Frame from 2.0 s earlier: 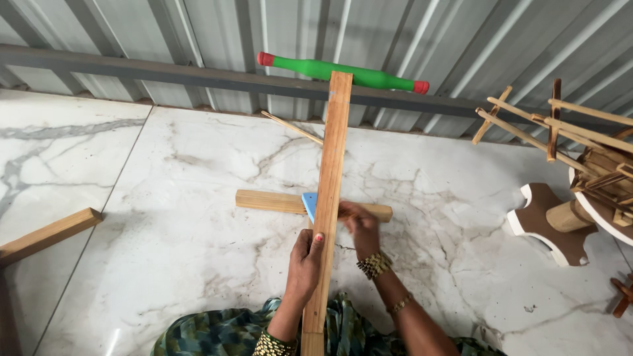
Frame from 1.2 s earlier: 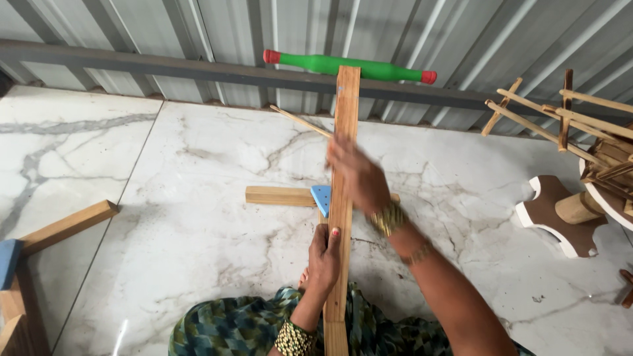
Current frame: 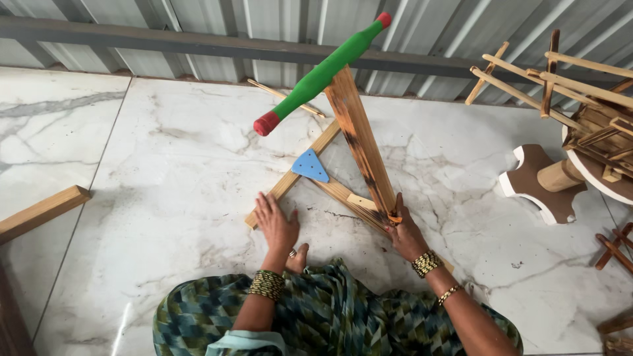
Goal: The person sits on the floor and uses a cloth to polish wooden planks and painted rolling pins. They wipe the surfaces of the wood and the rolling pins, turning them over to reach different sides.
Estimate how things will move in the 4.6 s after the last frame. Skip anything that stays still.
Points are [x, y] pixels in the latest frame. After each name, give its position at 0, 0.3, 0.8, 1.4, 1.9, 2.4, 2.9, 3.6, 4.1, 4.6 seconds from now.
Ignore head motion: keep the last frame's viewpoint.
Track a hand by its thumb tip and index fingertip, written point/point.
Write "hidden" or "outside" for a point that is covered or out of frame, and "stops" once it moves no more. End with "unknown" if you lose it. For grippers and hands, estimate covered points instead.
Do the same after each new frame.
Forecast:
orange polishing cloth: [394, 219] [355, 232] [327, 159] hidden hidden hidden [334, 118] [416, 224] [413, 217] [400, 199]
left hand: [297, 206]/[267, 187] [281, 216]/[258, 199] [287, 230]/[262, 207] [291, 234]/[262, 211] [278, 231]/[251, 208] [268, 210]/[256, 196] [289, 221]/[262, 198] [276, 225]/[263, 206] [272, 227]/[264, 211] [267, 241]/[256, 223]
right hand: [388, 226]/[402, 193] [364, 225]/[359, 210] [323, 162]/[331, 148] [304, 156]/[299, 155] [270, 212]/[256, 204] [270, 219]/[265, 216] [346, 138]/[338, 123] [424, 235]/[422, 229] [413, 219]/[413, 218] [401, 204]/[399, 193]

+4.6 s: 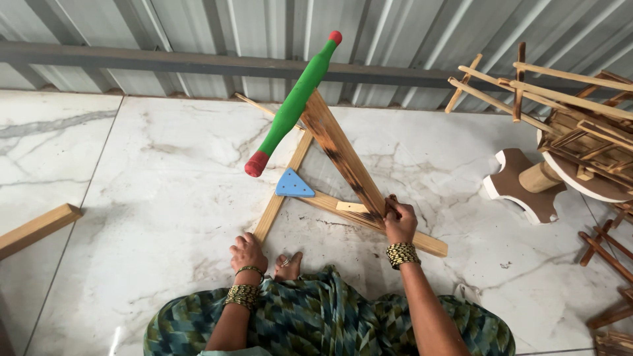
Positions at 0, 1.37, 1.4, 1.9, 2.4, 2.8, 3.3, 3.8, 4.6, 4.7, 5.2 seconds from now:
wooden frame with green rolling-pin handle: [347, 163] [349, 167] [350, 168] [358, 178] [342, 165] [338, 166] [336, 160] [339, 162] [330, 169] [330, 174] [318, 188]
orange polishing cloth: [390, 206] hidden hidden [302, 114] [363, 177] [283, 104] [392, 209] [415, 215] [400, 250] [405, 261] [386, 291]
left hand: [260, 252]/[249, 235] [267, 262]/[252, 246] [266, 262]/[252, 246] [263, 262]/[251, 245] [262, 262]/[249, 244] [269, 263]/[249, 246] [276, 264]/[251, 248] [262, 257]/[249, 245] [246, 239]/[232, 230] [246, 237]/[232, 226] [266, 227]/[231, 214]
right hand: [391, 211]/[389, 200] [328, 37]/[321, 42] [325, 41]/[320, 45] [317, 138]/[305, 126] [366, 175]/[363, 159] [296, 118]/[294, 96] [393, 208]/[393, 195] [416, 228]/[423, 220] [399, 267]/[407, 251] [404, 278]/[407, 254] [384, 317]/[377, 272]

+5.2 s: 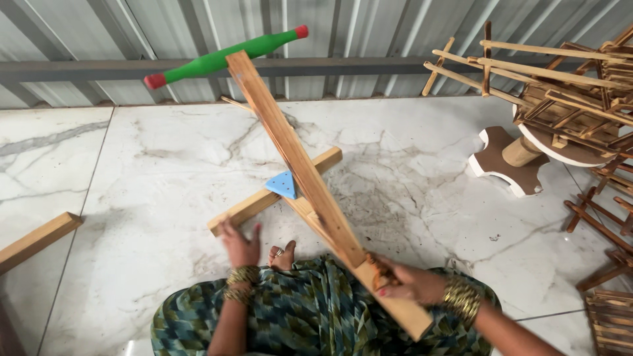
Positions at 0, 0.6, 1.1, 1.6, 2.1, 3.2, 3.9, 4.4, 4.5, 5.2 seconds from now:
wooden frame with green rolling-pin handle: [307, 178] [284, 188] [276, 184] [275, 189] [279, 176] [278, 168] [273, 160] [272, 158] [273, 160] [272, 163]
orange polishing cloth: [380, 271] [309, 274] [277, 210] [295, 249] [329, 236] [296, 171] [348, 199] hidden hidden hidden
left hand: [261, 220]/[226, 211] [258, 269]/[272, 221] [287, 322]/[263, 244] [282, 298]/[266, 220] [263, 278]/[305, 219] [269, 276]/[296, 242] [277, 250]/[283, 253] [284, 253]/[292, 244] [282, 252]/[294, 245] [248, 284]/[285, 242]
right hand: [378, 294]/[370, 255] [311, 272]/[301, 269] [276, 205]/[272, 203] [307, 245]/[288, 245] [346, 251]/[334, 233] [296, 187]/[294, 189] [352, 195]/[348, 194] [297, 182]/[300, 184] [296, 183]/[300, 186] [295, 203]/[295, 190]

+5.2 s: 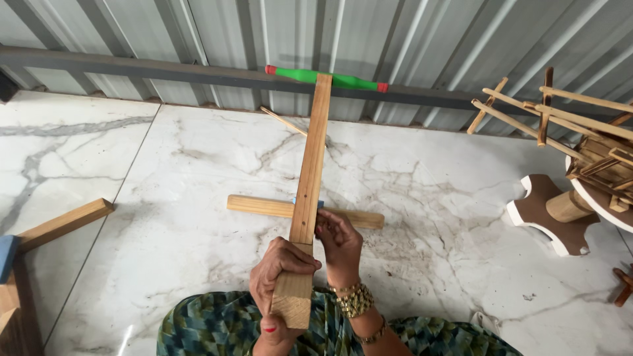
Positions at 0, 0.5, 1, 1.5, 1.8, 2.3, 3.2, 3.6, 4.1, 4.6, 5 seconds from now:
wooden frame with green rolling-pin handle: [309, 188] [309, 192] [307, 195] [312, 201] [319, 203] [322, 204] [321, 203] [318, 197] [320, 200] stops
orange polishing cloth: hidden [325, 192] [304, 249] [339, 289] [406, 263] [362, 276] [332, 241] [327, 233] [328, 241] [310, 198] [319, 229]
left hand: [268, 316]/[308, 270] [272, 324]/[312, 270] [275, 299]/[304, 238] [323, 296]/[352, 271] [371, 274]/[384, 252] [370, 282]/[385, 249] [328, 249]/[332, 225] [330, 243]/[329, 237] [326, 253]/[328, 251] [310, 204]/[312, 203] [321, 239]/[321, 235]
right hand: [320, 226]/[322, 212] [325, 195]/[325, 187] [323, 280]/[321, 275] [351, 321]/[342, 316] [397, 283]/[402, 277] [364, 302]/[357, 298] [391, 273]/[366, 234] [399, 269]/[372, 259] [402, 299]/[377, 287] [421, 309]/[390, 299] [437, 305]/[405, 303]

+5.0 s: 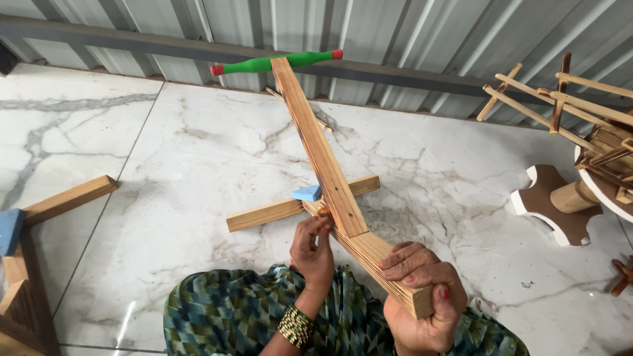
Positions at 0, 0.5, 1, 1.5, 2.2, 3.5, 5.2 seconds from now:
wooden frame with green rolling-pin handle: [333, 183] [329, 190] [328, 187] [340, 187] [337, 175] [347, 177] [324, 99]
orange polishing cloth: [323, 212] [305, 199] [364, 236] [385, 250] [387, 248] [464, 271] [437, 231]
left hand: [326, 222]/[325, 218] [302, 197]/[304, 196] [364, 254]/[363, 250] [367, 278]/[379, 259] [386, 213]/[399, 200] [321, 236]/[286, 202] [153, 166]/[94, 177]
right hand: [443, 286]/[410, 285] [441, 277]/[410, 271] [431, 230]/[403, 225] [391, 276]/[377, 236] [348, 236]/[352, 240] [476, 282]/[471, 282] [453, 238]/[446, 231]

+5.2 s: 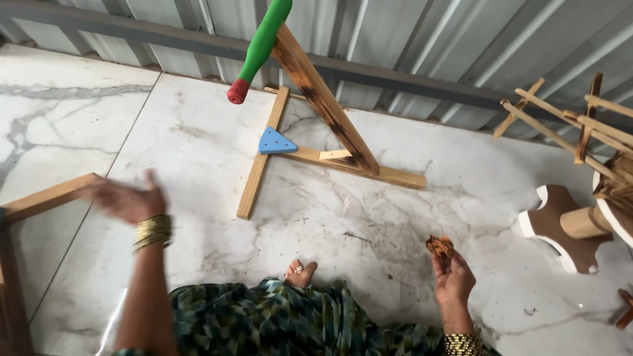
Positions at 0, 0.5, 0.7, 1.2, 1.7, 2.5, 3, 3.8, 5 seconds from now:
wooden frame with blue rolling-pin handle: [15, 213] [15, 213] [22, 216] [30, 220] outside [331, 185] [331, 205] [350, 207] [349, 210]
orange polishing cloth: [439, 246] [434, 246] [443, 253] [448, 250] [434, 240] [401, 236] [468, 274] [471, 196] hidden
right hand: [455, 255]/[448, 246] [451, 254]/[445, 245] [457, 259]/[452, 250] [464, 255]/[458, 246] [446, 246]/[443, 239] [411, 246]/[408, 236] [504, 283]/[497, 264] [423, 213]/[440, 175] [436, 205]/[449, 171]

